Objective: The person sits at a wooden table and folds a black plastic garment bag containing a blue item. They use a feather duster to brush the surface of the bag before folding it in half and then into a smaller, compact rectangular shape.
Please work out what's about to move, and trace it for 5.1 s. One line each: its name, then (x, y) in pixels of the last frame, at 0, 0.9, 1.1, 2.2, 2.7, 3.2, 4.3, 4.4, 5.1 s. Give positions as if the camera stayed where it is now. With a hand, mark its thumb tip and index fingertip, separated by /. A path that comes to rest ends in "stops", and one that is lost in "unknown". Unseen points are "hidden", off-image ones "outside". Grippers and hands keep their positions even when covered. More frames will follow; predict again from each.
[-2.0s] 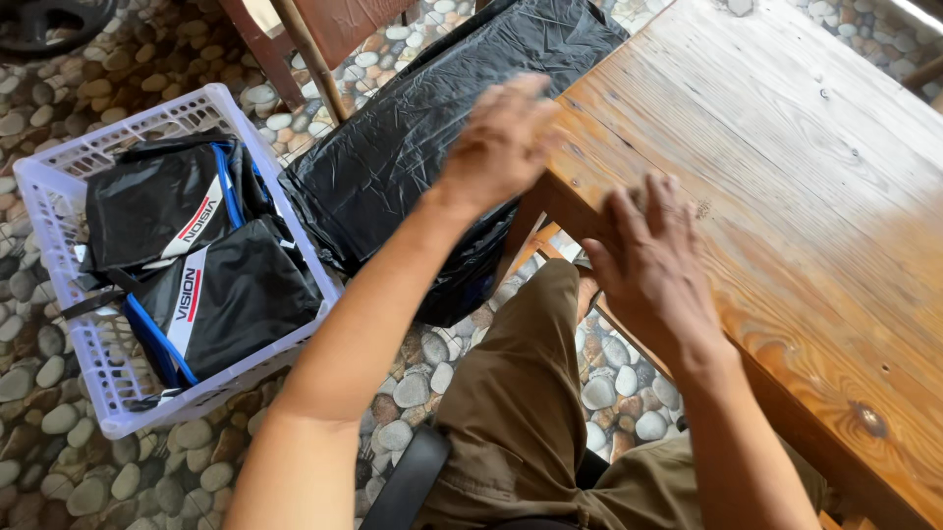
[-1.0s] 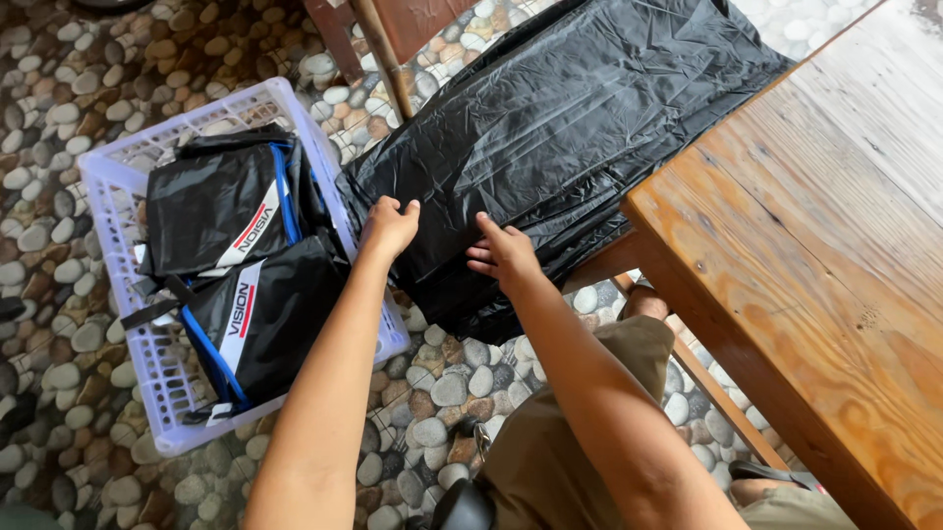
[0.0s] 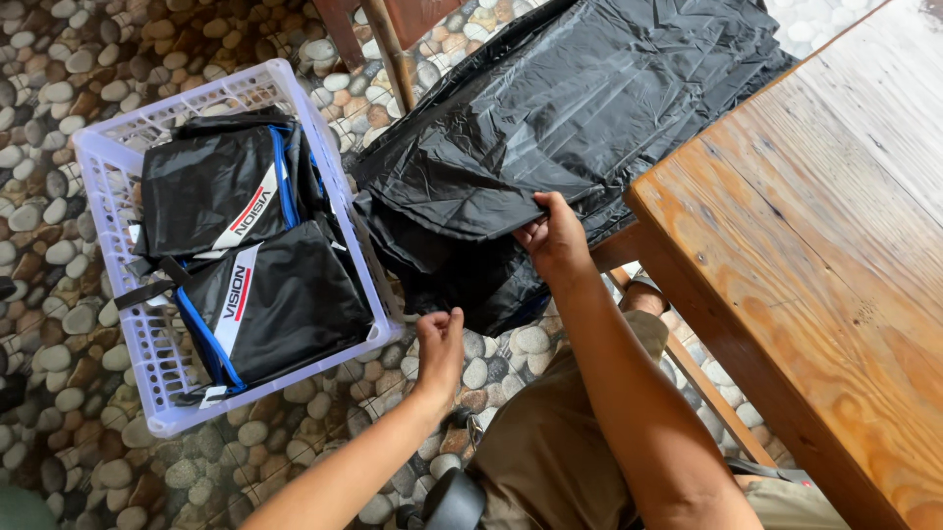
black plastic garment bag: (578, 115) (576, 136) (572, 131) (427, 220) (326, 224) outside outside stops
left hand: (457, 311)/(449, 319) (455, 257)/(474, 265) (467, 244)/(469, 260) (217, 289)/(173, 255) unknown
right hand: (533, 191)/(534, 198) (532, 220)/(538, 230) (530, 222)/(536, 232) (517, 214)/(514, 221) (542, 121)/(534, 105) outside outside outside outside

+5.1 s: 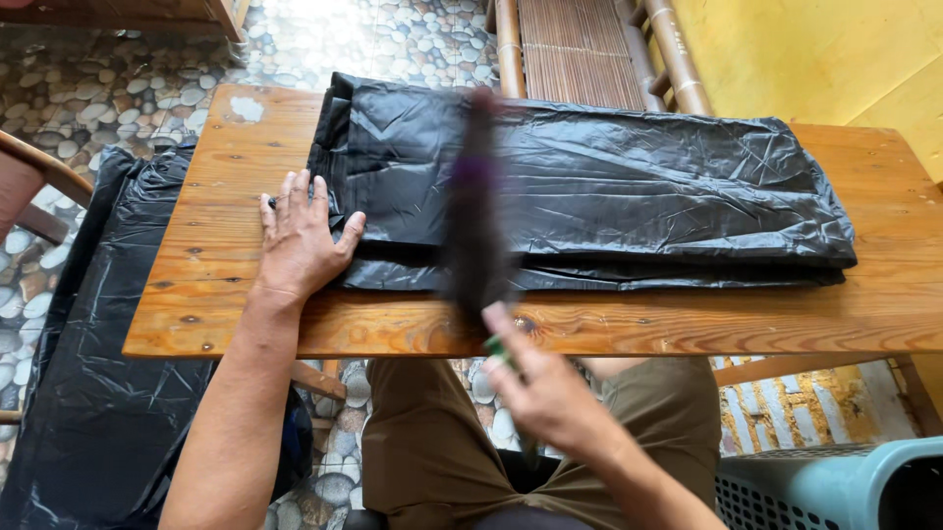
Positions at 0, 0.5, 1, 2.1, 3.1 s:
feather duster with green handle: (476, 243) (774, 223) (705, 235) (641, 230) (785, 255)
left hand: (361, 220)/(319, 181) (358, 231)/(377, 195) (379, 240)/(373, 200) (374, 242)/(370, 202) (530, 247)/(551, 212)
right hand: (489, 367)/(487, 308) (721, 301)/(735, 282) (746, 315)/(736, 317) (645, 341)/(644, 296) (807, 367)/(801, 353)

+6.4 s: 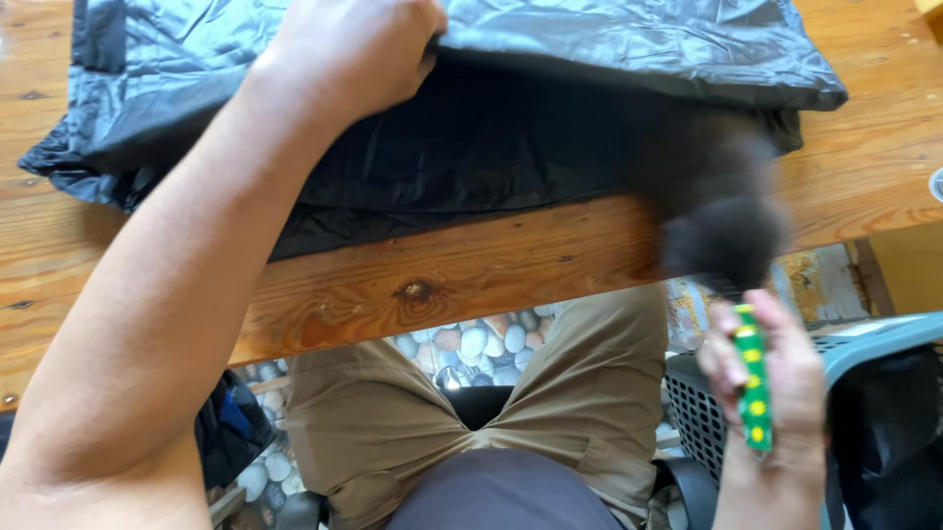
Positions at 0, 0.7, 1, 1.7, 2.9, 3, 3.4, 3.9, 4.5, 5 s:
black plastic garment bag: (464, 74) (436, 85) (436, 85) (436, 85) (436, 85) (436, 85) (434, 86) (439, 107) (468, 160) outside
feather duster with green handle: (719, 213) (694, 120) (187, 249) (289, 263) outside stops
left hand: (424, 55)/(411, 46) (289, 252)/(232, 177) (261, 267)/(233, 214) (260, 270)/(225, 211) (61, 135)/outside (84, 112)/outside (128, 90)/(37, 111) (116, 86)/(120, 91) (139, 206)/(165, 192) (21, 0)/outside
right hand: (755, 293)/(731, 330) (657, 234)/(686, 192) (401, 345)/(384, 275) (425, 369)/(404, 301) (806, 43)/(853, 25) (779, 27)/(827, 19) (720, 45)/(721, 54) (737, 61)/(738, 65) (763, 90)/(756, 92) outside

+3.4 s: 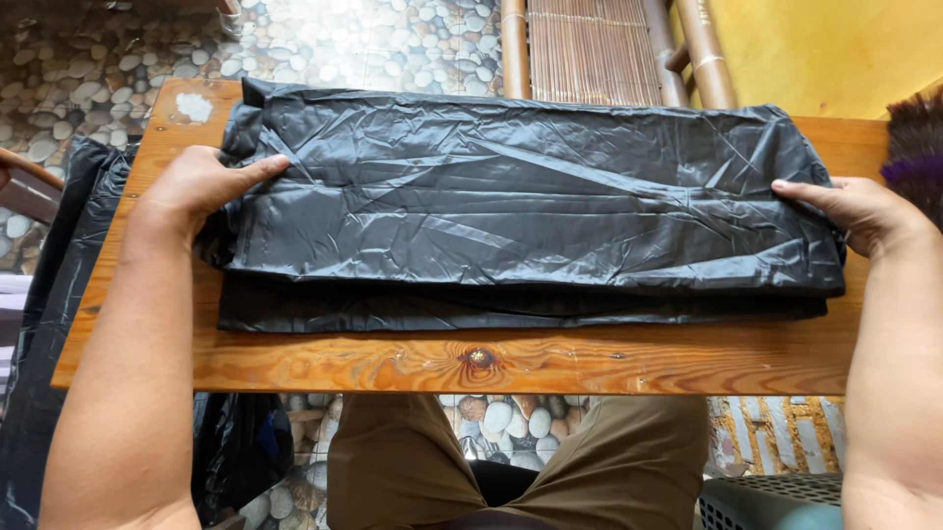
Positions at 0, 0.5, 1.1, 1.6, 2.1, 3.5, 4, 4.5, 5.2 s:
black plastic garment bag: (523, 206) (520, 215) (534, 255) (519, 115) (540, 227) stops
feather duster with green handle: (925, 184) (925, 184) (925, 184) (925, 184) (925, 184) hidden (640, 204) (339, 248) (663, 266)
left hand: (290, 161)/(221, 162) (283, 156)/(281, 159) (273, 245)/(289, 235) (251, 101)/(238, 60) (245, 197)/(274, 199) (270, 229)/(259, 189) (281, 240)/(272, 189) (284, 238)/(280, 197) (322, 270)/(323, 220)
right hand: (775, 189)/(776, 195) (792, 203)/(793, 206) (818, 231)/(812, 232) (873, 128)/(872, 92) (844, 231)/(832, 196) unknown

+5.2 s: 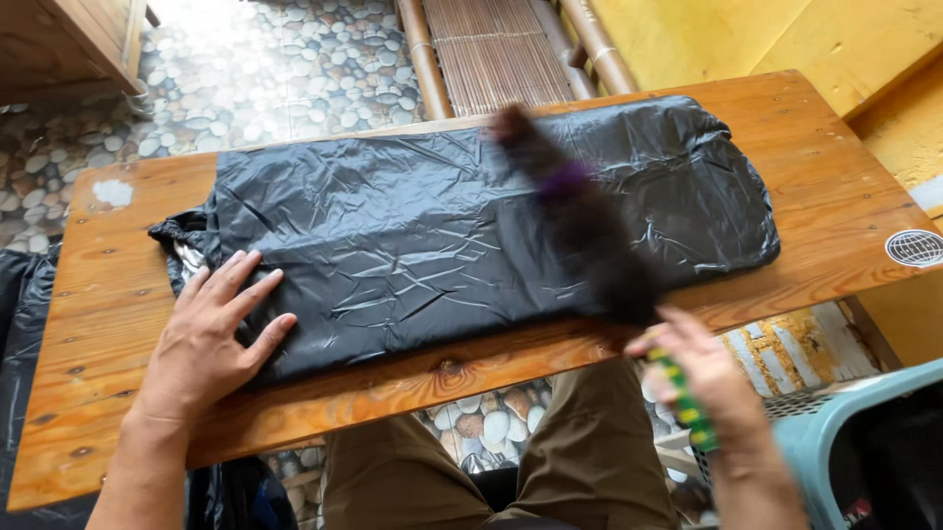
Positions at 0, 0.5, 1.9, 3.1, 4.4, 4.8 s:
feather duster with green handle: (594, 238) (352, 348) (422, 308) (655, 179) (806, 144) (806, 144)
left hand: (289, 323)/(279, 275) (275, 318)/(240, 254) (279, 320)/(245, 263) (277, 321)/(246, 271) (258, 232)/(229, 260) (234, 221)/(224, 236)
right hand: (660, 335)/(654, 313) (460, 449)/(437, 398) (502, 433)/(482, 382) (700, 255)/(696, 225) (691, 156)/(700, 170) (695, 157)/(692, 164)

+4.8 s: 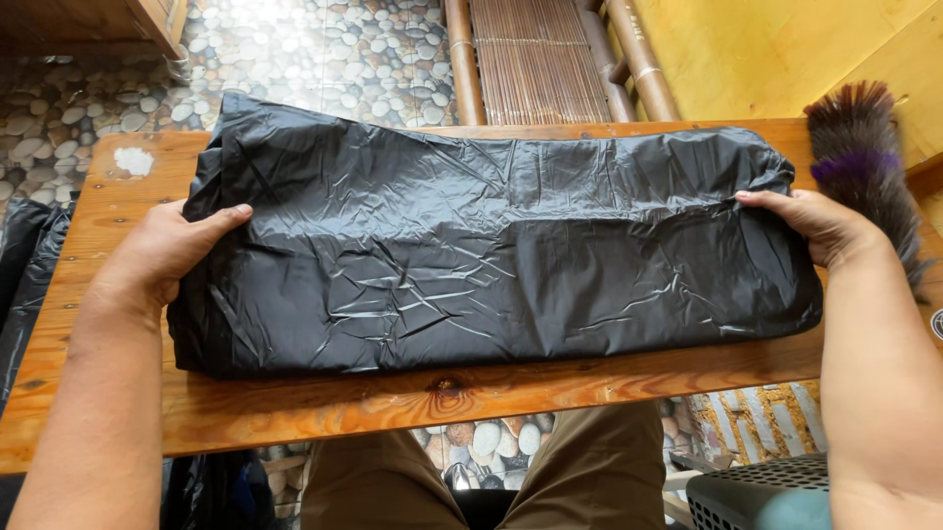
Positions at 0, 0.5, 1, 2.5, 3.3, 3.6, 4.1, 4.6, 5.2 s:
black plastic garment bag: (501, 247) (499, 250) (495, 257) (495, 247) (483, 234) (477, 262) (482, 275) stops
left hand: (250, 208)/(238, 220) (249, 203)/(257, 218) (243, 216)/(261, 228) (470, 342)/(451, 284) (488, 340)/(469, 282) (499, 344)/(477, 300) (480, 521)/(491, 444) (458, 367)/(438, 299) (455, 365)/(430, 299)
right hand: (736, 198)/(731, 205) (742, 209)/(730, 210) (742, 215)/(729, 213) (573, 154)/(568, 131) (622, 203)/(588, 185) (621, 323)/(606, 323) (599, 330)/(589, 332) (808, 266)/(790, 241) (879, 290)/(862, 308)

